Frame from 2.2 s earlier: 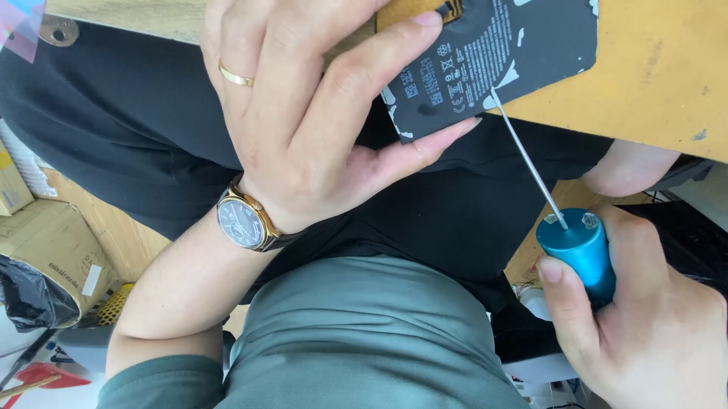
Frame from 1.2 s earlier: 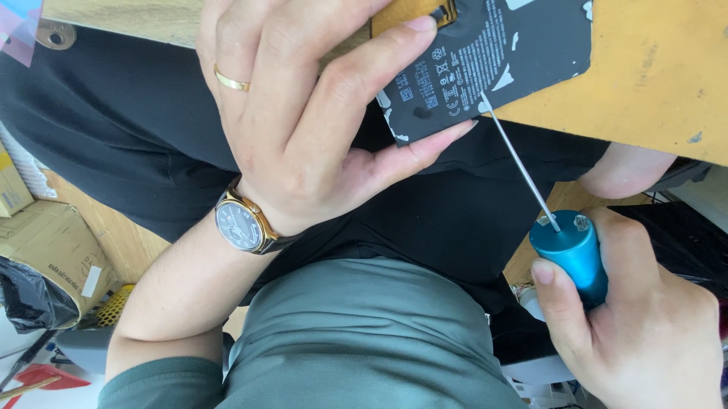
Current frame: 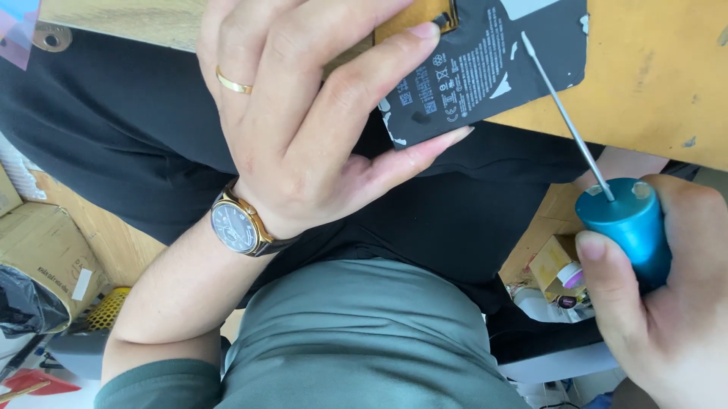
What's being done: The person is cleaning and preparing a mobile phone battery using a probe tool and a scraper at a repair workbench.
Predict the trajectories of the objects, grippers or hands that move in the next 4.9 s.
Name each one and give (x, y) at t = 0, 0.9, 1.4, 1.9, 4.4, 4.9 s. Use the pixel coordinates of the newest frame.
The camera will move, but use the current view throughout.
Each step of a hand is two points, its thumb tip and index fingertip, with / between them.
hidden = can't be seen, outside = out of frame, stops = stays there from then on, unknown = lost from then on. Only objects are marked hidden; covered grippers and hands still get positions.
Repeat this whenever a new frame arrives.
black L-shaped phone battery: (480, 68) (475, 58) (476, 53) (467, 55) (463, 41) (447, 49)
blue-handled rotary probe tool: (621, 222) (606, 224) (604, 223) (591, 228) (554, 237) (573, 249)
left hand: (467, 118)/(419, 35) (457, 118)/(415, 24) (456, 114)/(415, 24) (449, 118)/(411, 22) (471, 129)/outside (424, 132)/outside
right hand: (580, 242)/(618, 187) (568, 252)/(616, 199) (569, 247)/(620, 194) (563, 249)/(614, 195) (540, 257)/(575, 207) (549, 277)/(591, 211)

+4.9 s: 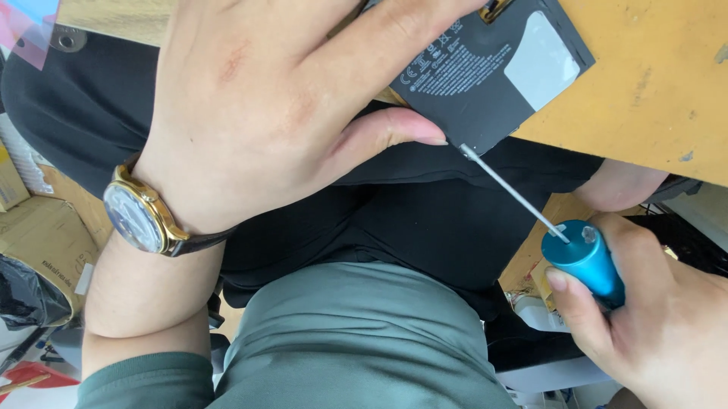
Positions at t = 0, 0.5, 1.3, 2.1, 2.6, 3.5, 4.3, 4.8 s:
black L-shaped phone battery: (469, 60) (465, 58) (489, 46) (458, 53) (457, 56) (446, 57) stops
blue-handled rotary probe tool: (580, 256) (581, 257) (652, 241) (641, 222) (626, 220) (621, 220) (616, 225) (601, 235)
left hand: (443, 138)/outside (444, 135)/outside (476, 184)/outside (453, 146)/outside (447, 141)/outside (438, 137)/outside stops
right hand: (556, 283)/(598, 219) (555, 280)/(600, 220) (612, 259)/(663, 212) (602, 242)/(637, 181) (591, 239)/(630, 183) (584, 242)/(623, 188) (581, 253)/(626, 190) (569, 264)/(613, 204)

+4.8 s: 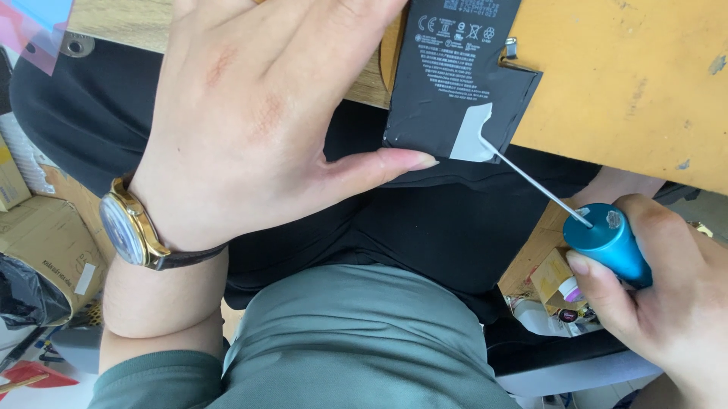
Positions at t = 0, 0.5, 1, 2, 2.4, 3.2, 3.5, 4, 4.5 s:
black L-shaped phone battery: (454, 66) (456, 67) (454, 68) (456, 68) (458, 68) (473, 63) (473, 62) (483, 62) (505, 72)
blue-handled rotary probe tool: (604, 239) (600, 247) (612, 230) (591, 236) (587, 242) (568, 258) (554, 259) (553, 268) (544, 280)
left hand: (447, 144)/outside (446, 144)/outside (446, 141)/outside (445, 139)/outside (448, 141)/outside (478, 162)/outside (506, 134)/outside (514, 175)/(470, 1) (536, 203)/(511, 43)
right hand: (572, 267)/(615, 208) (569, 276)/(608, 215) (578, 249)/(630, 203) (560, 260)/(605, 207) (556, 270)/(598, 209) (546, 272)/(589, 230) (533, 275)/(571, 237) (531, 287)/(574, 244) (526, 298)/(563, 259)

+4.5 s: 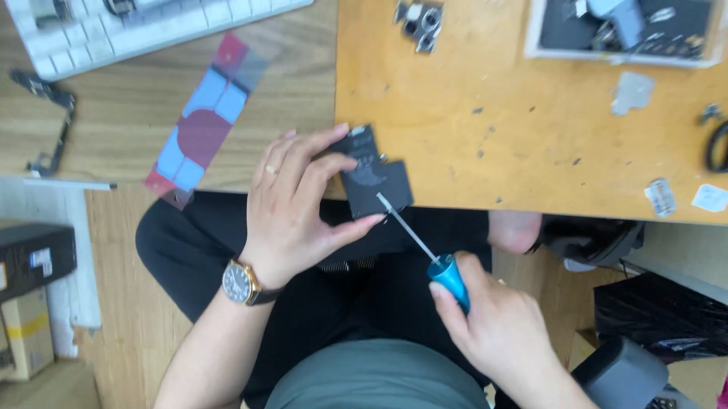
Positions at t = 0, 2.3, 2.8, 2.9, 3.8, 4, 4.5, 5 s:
blue-handled rotary probe tool: (447, 277) hidden hidden (396, 296) (406, 294) (406, 294) (405, 297) (407, 304)

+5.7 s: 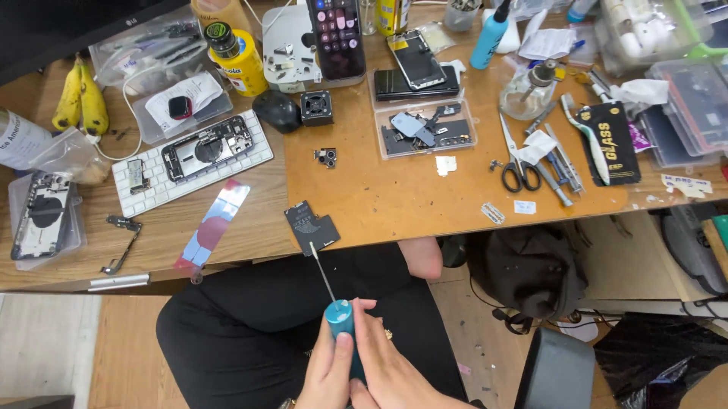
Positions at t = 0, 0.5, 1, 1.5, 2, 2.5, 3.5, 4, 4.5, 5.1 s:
blue-handled rotary probe tool: (341, 324) (355, 355) (369, 320) (365, 349) (372, 342) (382, 341) (348, 362) (304, 364) (289, 344) (283, 370)
double-edged razor blade: (493, 212) (493, 212) (468, 242) (441, 275) (421, 281) (417, 295) (441, 194) hidden hidden hidden
left hand: (346, 330)/(369, 304) (364, 363)/(365, 352) (377, 326)/(375, 319) (370, 353)/(367, 356) (377, 348)/(375, 350) (387, 345)/(386, 345) (351, 369)/(359, 360) (307, 370)/(318, 359) (290, 352)/(297, 345) (288, 378)/(289, 377)
right hand: (361, 368)/(360, 297) (517, 230)/(515, 223) (439, 244)/(441, 252) (428, 274)/(432, 276) (421, 281)/(422, 280) (425, 286)/(430, 285) unknown

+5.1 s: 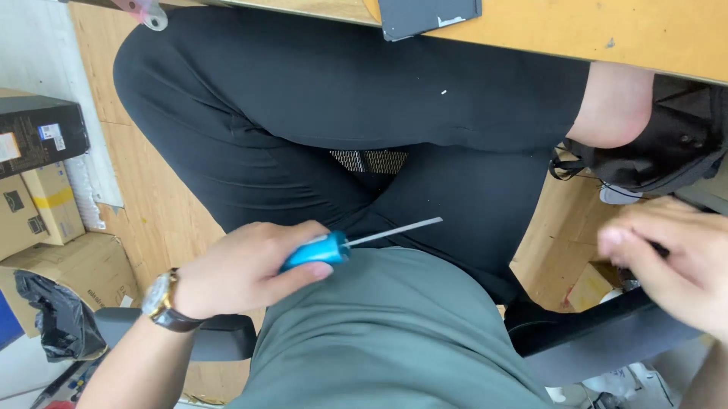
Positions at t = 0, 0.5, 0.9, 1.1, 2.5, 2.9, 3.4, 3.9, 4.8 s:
black L-shaped phone battery: (423, 14) (423, 14) (423, 14) (423, 14) (423, 14) outside outside outside outside
blue-handled rotary probe tool: (320, 251) (337, 311) (325, 286) (335, 261) (552, 144) (560, 160) (543, 156) (553, 131) (578, 263)
left hand: (329, 274)/(327, 257) (343, 334)/(346, 306) (329, 308)/(329, 285) (340, 279)/(347, 253) outside (426, 26)/outside (396, 13)/outside outside unknown
right hand: (600, 229)/(619, 251) (396, 228)/(391, 219) (465, 185)/(449, 196) (435, 220)/(434, 192) (541, 157)/(551, 139) (540, 174)/(574, 143) (526, 169)/(559, 154) (536, 141)/(564, 119) (571, 271)/(547, 270)

